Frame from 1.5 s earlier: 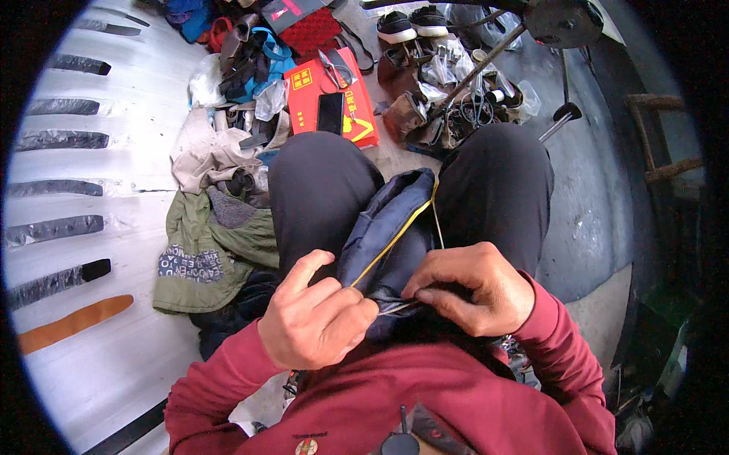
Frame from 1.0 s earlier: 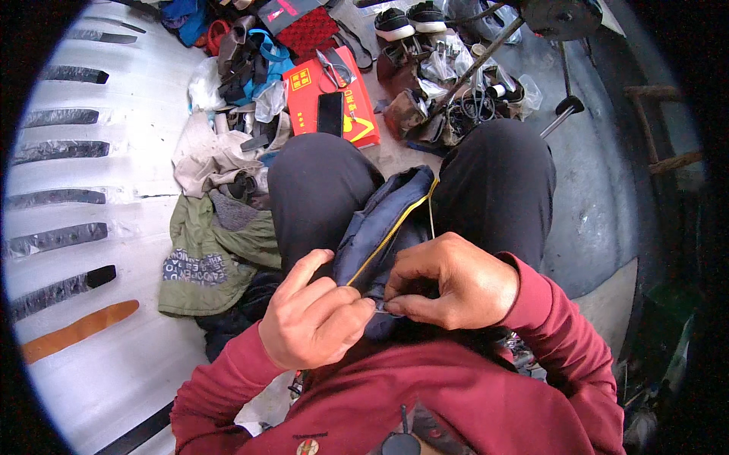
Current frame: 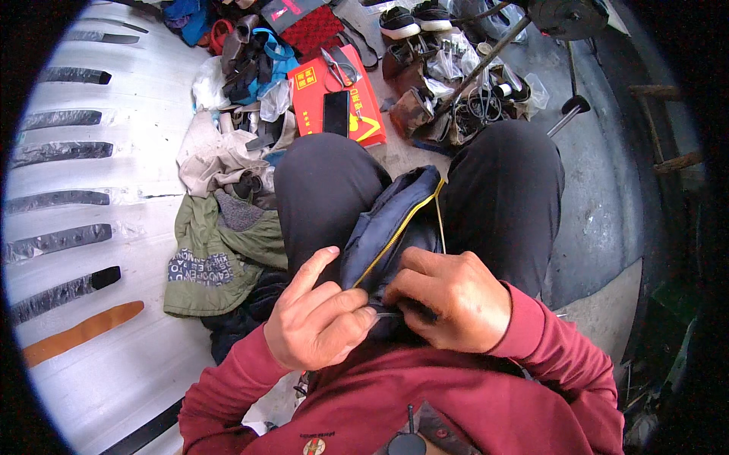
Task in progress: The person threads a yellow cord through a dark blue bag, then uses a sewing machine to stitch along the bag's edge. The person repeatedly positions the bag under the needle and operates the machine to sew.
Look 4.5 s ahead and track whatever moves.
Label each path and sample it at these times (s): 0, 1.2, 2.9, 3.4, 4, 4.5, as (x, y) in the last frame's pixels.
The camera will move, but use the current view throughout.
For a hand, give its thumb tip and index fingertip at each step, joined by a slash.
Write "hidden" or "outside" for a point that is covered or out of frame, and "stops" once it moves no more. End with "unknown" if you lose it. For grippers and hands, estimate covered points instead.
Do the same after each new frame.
left hand: (363, 315)/(364, 314) (356, 276)/(371, 261) (367, 282)/(370, 272) (367, 285)/(368, 275) (363, 279)/(368, 273) (359, 276)/(375, 271)
right hand: (411, 307)/(398, 297) (404, 285)/(400, 277) (415, 292)/(414, 278) (409, 287)/(410, 271) (403, 288)/(402, 276) (403, 285)/(404, 279)

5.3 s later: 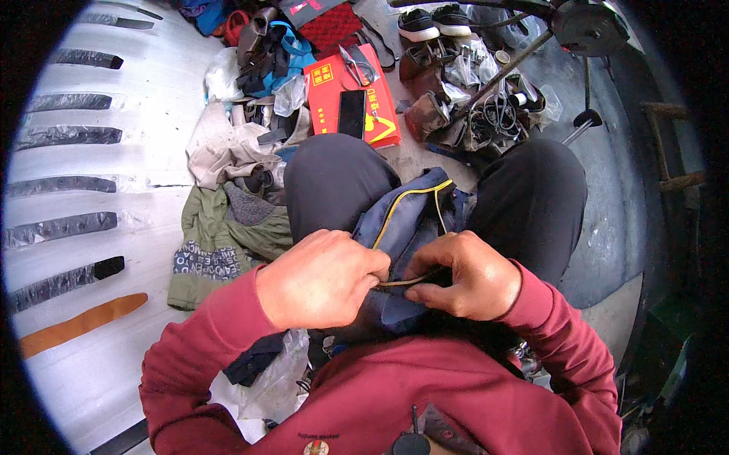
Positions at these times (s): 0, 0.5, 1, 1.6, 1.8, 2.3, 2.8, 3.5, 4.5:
dark blue bag with yellow trim: (409, 246) (407, 246) (411, 248) (419, 243) (420, 243) (424, 245) (427, 243) (437, 247) (389, 62)
left hand: (366, 285)/(375, 281) (369, 282)/(382, 277) (382, 285)/(384, 276) (390, 288)/(394, 278) (393, 284)/(397, 273) (390, 279)/(398, 270) (396, 275)/(400, 265) (423, 219)/(428, 211) (382, 21)/(389, 20)
right hand: (416, 296)/(412, 283) (411, 288)/(410, 281) (417, 289)/(416, 282) (419, 292)/(423, 279) (423, 288)/(427, 277) (420, 283)/(420, 276) (424, 277)/(424, 268) (449, 238)/(454, 239) (399, 21)/(404, 22)

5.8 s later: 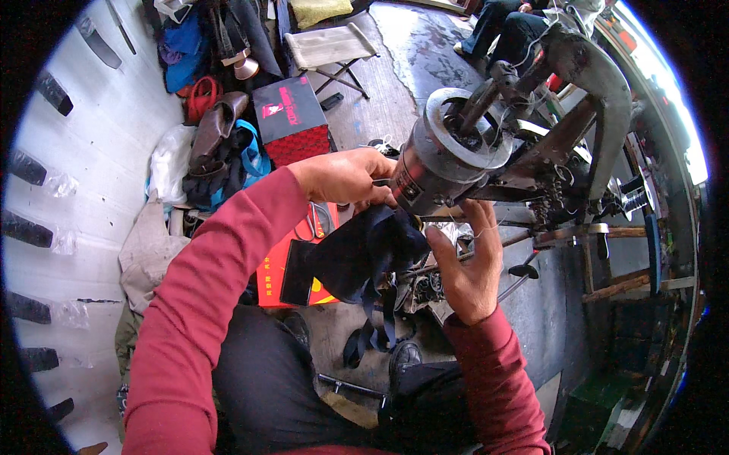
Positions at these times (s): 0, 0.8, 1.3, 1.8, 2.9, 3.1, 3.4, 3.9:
dark blue bag with yellow trim: (367, 253) (364, 248) (360, 243) (360, 243) (371, 234) (385, 236) (389, 241) (394, 240)
left hand: (393, 200)/(407, 196) (398, 203)/(405, 205) (379, 195)/(389, 193) (370, 185)/(385, 183) (362, 177)/(386, 168) (359, 191)/(365, 174) (383, 204)/(376, 186) (382, 197)/(382, 177)
right hand: (439, 230)/(453, 204) (489, 214)/(490, 195) (489, 195)/(495, 174) (588, 250)/(593, 239) (600, 238)/(604, 230) (597, 243)/(602, 235) (593, 249)/(598, 238) (590, 248)/(596, 239)

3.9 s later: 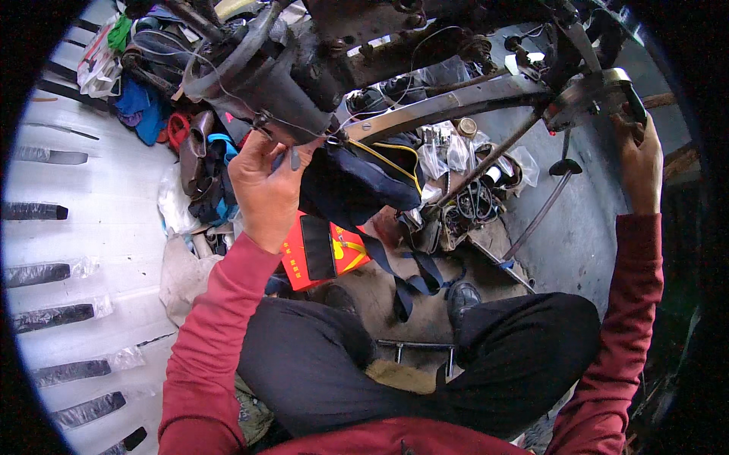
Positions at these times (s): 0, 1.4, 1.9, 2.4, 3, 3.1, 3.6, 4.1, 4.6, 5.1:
dark blue bag with yellow trim: (353, 182) (342, 184) (341, 186) (338, 187) (348, 187) stops
left hand: (317, 143)/(306, 124) (317, 140)/(317, 122) (317, 142)/(315, 117) (311, 145)/(315, 126) (330, 151)/(313, 138) (328, 151)/(314, 139) (313, 152)/(305, 143) (316, 151)/(310, 142) (320, 151)/(310, 143) (326, 150)/(313, 131)
right hand: (622, 117)/(625, 104) (373, 150)/(366, 111) (346, 145)/(348, 113) (344, 149)/(345, 119) (353, 150)/(349, 130) (353, 148)/(349, 129) (374, 152)/(360, 95) (629, 113)/(636, 100) (603, 124)/(604, 120) (569, 142)/(579, 137)

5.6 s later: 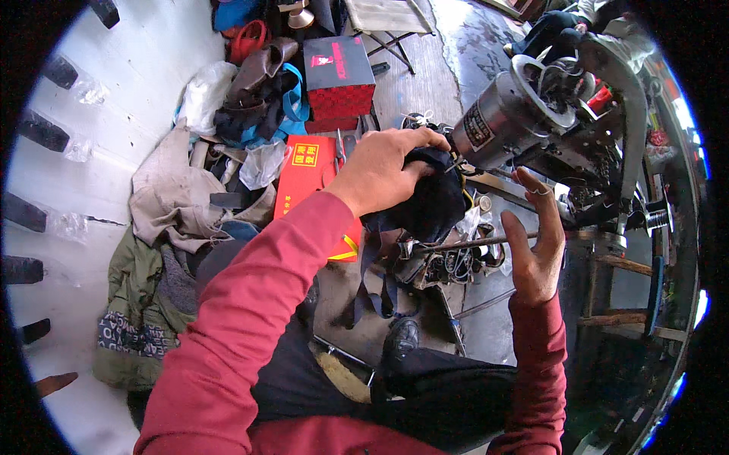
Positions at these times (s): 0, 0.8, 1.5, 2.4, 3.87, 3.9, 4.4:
left hand: (426, 166)/(436, 145) (417, 148)/(420, 144) (415, 144)/(420, 143) (415, 146)/(420, 145) (411, 151)/(413, 151) (411, 151)/(413, 151) (414, 159)/(419, 154)
right hand: (509, 215)/(522, 175) (553, 252)/(552, 256) (610, 261)/(614, 252) (586, 261)/(588, 256) (595, 261)/(599, 255) (589, 263)/(594, 255) (516, 265)/(512, 266)

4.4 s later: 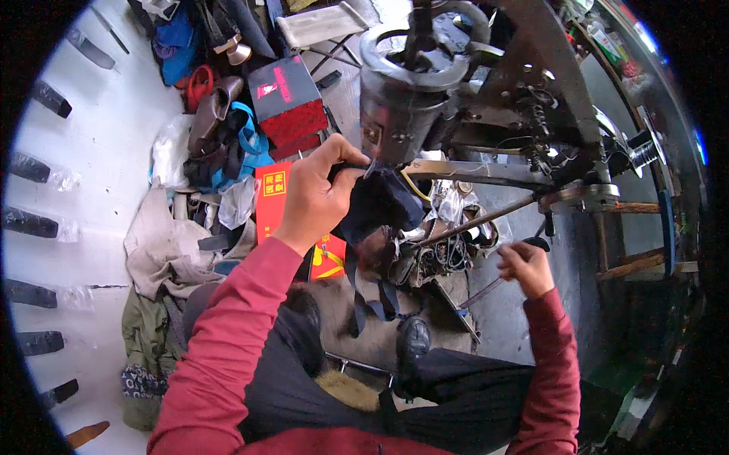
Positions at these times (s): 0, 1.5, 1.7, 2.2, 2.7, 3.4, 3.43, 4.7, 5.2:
dark blue bag with yellow trim: (382, 202) (382, 201) (382, 200) (380, 202) (380, 205) (376, 204) (376, 205) (377, 202) (364, 200)
left hand: (354, 168)/(357, 162) (378, 177)/(363, 159) (382, 176)/(362, 160) (379, 174)/(361, 159) (378, 170)/(361, 160) (379, 166)/(356, 155) (380, 166)/(356, 154) (365, 163)/(359, 142) (341, 164)/(335, 146)
right hand: (504, 244)/(502, 244) (542, 221)/(549, 217) (535, 220)/(537, 215) (591, 214)/(593, 206) (603, 209)/(603, 202) (547, 226)/(549, 211) (536, 229)/(537, 214) (536, 223)/(538, 225) (406, 202)/(399, 179)

